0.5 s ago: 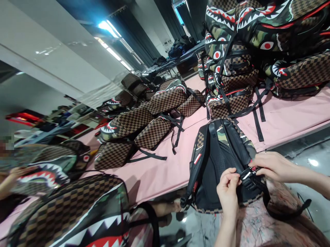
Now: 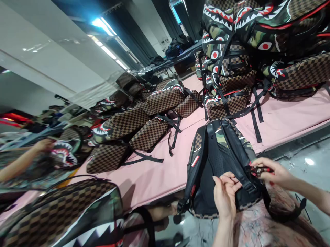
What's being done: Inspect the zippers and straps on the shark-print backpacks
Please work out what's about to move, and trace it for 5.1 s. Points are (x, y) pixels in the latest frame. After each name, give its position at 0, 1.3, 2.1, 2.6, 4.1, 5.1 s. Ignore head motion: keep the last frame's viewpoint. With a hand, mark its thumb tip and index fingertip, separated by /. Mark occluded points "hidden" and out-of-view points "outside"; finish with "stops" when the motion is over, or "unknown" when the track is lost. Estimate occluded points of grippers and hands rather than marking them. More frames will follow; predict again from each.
checkered camo shark-print backpack: (219, 168) (223, 166) (222, 165) (222, 165) (222, 165) (228, 167)
thread snips with red ribbon: (259, 170) (249, 166) (250, 166) (252, 166) (253, 167) (268, 175)
left hand: (220, 176)/(233, 184) (233, 168)/(228, 174) (235, 168)/(228, 174) (236, 169)/(229, 174) (238, 168)/(232, 174) (216, 207)/(222, 203)
right hand: (258, 177)/(250, 168) (251, 165)/(250, 167) (249, 169)/(248, 168) (254, 167)/(252, 166) (254, 169)/(253, 170) (261, 182)/(269, 188)

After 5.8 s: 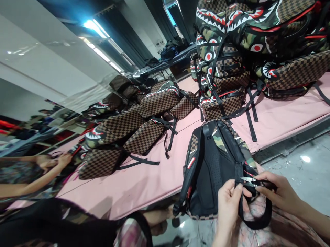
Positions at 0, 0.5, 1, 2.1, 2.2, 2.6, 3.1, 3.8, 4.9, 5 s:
thread snips with red ribbon: (257, 183) (253, 180) hidden (256, 178) (257, 178) (269, 163) (263, 167) (239, 171) stops
left hand: (244, 184)/(247, 189) (244, 183)/(246, 187) (247, 188)/(250, 185) (243, 186)/(244, 183) (244, 186)/(244, 184) (221, 189)/(231, 199) (252, 170)/(249, 182) (220, 163)/(221, 173) (227, 173)/(231, 176) (225, 172)/(229, 178)

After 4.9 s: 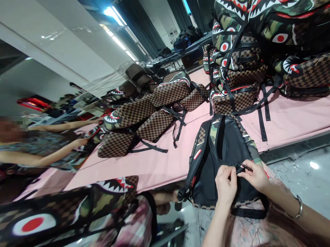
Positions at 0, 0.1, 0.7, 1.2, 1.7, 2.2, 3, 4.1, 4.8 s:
thread snips with red ribbon: (245, 167) (247, 166) (259, 164) (264, 175) (266, 170) (264, 174) stops
left hand: (235, 169)/(239, 172) (234, 167)/(237, 174) (245, 174)/(246, 177) (248, 175)/(250, 176) (247, 174)/(249, 176) (248, 174)/(250, 176) (244, 165)/(242, 177) (238, 164)/(245, 172) (236, 163)/(252, 170)
right hand: (238, 174)/(242, 172) (239, 174)/(243, 171) (260, 169)/(255, 165) (261, 178)/(257, 173) (265, 173)/(260, 171) (264, 176)/(259, 174) (265, 179)/(260, 170) (267, 176)/(262, 171) (267, 178)/(264, 169)

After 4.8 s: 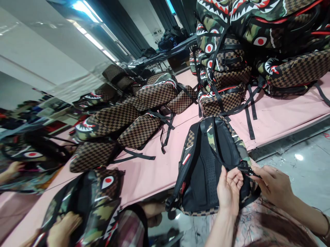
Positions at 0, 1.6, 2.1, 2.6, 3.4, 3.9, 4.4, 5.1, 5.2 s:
checkered camo shark-print backpack: (214, 167) (206, 160) (201, 144) (201, 127) (188, 129) (187, 130) (175, 134) (176, 132) (175, 131)
thread snips with red ribbon: (251, 173) (224, 128) (226, 123) (230, 114) (229, 125) (235, 128) (245, 134) (237, 129) (237, 131)
left hand: (224, 166)/(240, 171) (179, 165)/(178, 160) (161, 134)/(157, 130) (157, 114)/(143, 101) (210, 136)/(203, 128) (199, 135)/(205, 136) (162, 140)/(178, 153) (203, 139)/(209, 136) (201, 140)/(206, 137)
right hand: (255, 178)/(251, 169) (220, 130)/(222, 131) (227, 118)/(223, 117) (225, 117)/(225, 110) (216, 134)/(217, 121) (218, 135)/(221, 124) (231, 135)/(229, 129) (236, 134)/(229, 127) (239, 133)/(230, 127)

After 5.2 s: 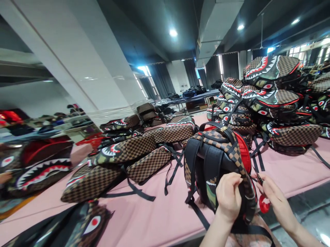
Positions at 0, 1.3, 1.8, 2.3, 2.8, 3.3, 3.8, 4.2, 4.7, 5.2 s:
checkered camo shark-print backpack: (220, 174) (224, 173) (221, 175) (221, 174) (221, 172) (228, 176) (227, 177) (219, 175) (222, 171) (216, 170)
thread snips with red ribbon: (259, 180) (261, 190) (259, 188) (254, 197) (259, 196) (252, 161) (257, 158) (246, 176) (248, 151) (245, 153)
left hand: (236, 183)/(242, 181) (235, 180)/(237, 187) (243, 192)/(244, 193) (241, 192)/(243, 197) (242, 198)/(247, 205) (229, 147)/(231, 152) (222, 167)/(233, 180) (230, 183)/(225, 172) (233, 173)/(231, 164) (212, 161)/(217, 160)
right hand: (262, 182)/(253, 176) (260, 187)/(261, 200) (252, 189)/(248, 180) (261, 199)/(258, 214) (263, 193)/(258, 206) (247, 163)/(244, 161) (252, 161)/(249, 158) (240, 178)/(237, 168) (243, 152)/(242, 151) (240, 152)/(240, 152)

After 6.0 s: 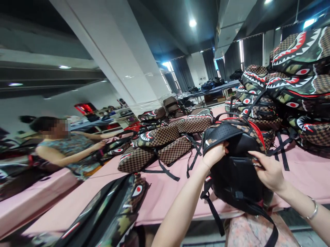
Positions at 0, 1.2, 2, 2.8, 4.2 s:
checkered camo shark-print backpack: (237, 167) (241, 165) (241, 169) (244, 175) (242, 172)
thread snips with red ribbon: (257, 163) (241, 149) (243, 141) (253, 149) (259, 163)
left hand: (226, 142)/(228, 147) (242, 162)/(240, 149) (237, 162)/(239, 163) (250, 167)/(244, 162) (241, 166)/(245, 167)
right hand: (255, 159)/(249, 152) (242, 150)/(236, 147) (245, 142)/(241, 144) (260, 151)/(253, 148) (257, 164)/(261, 165)

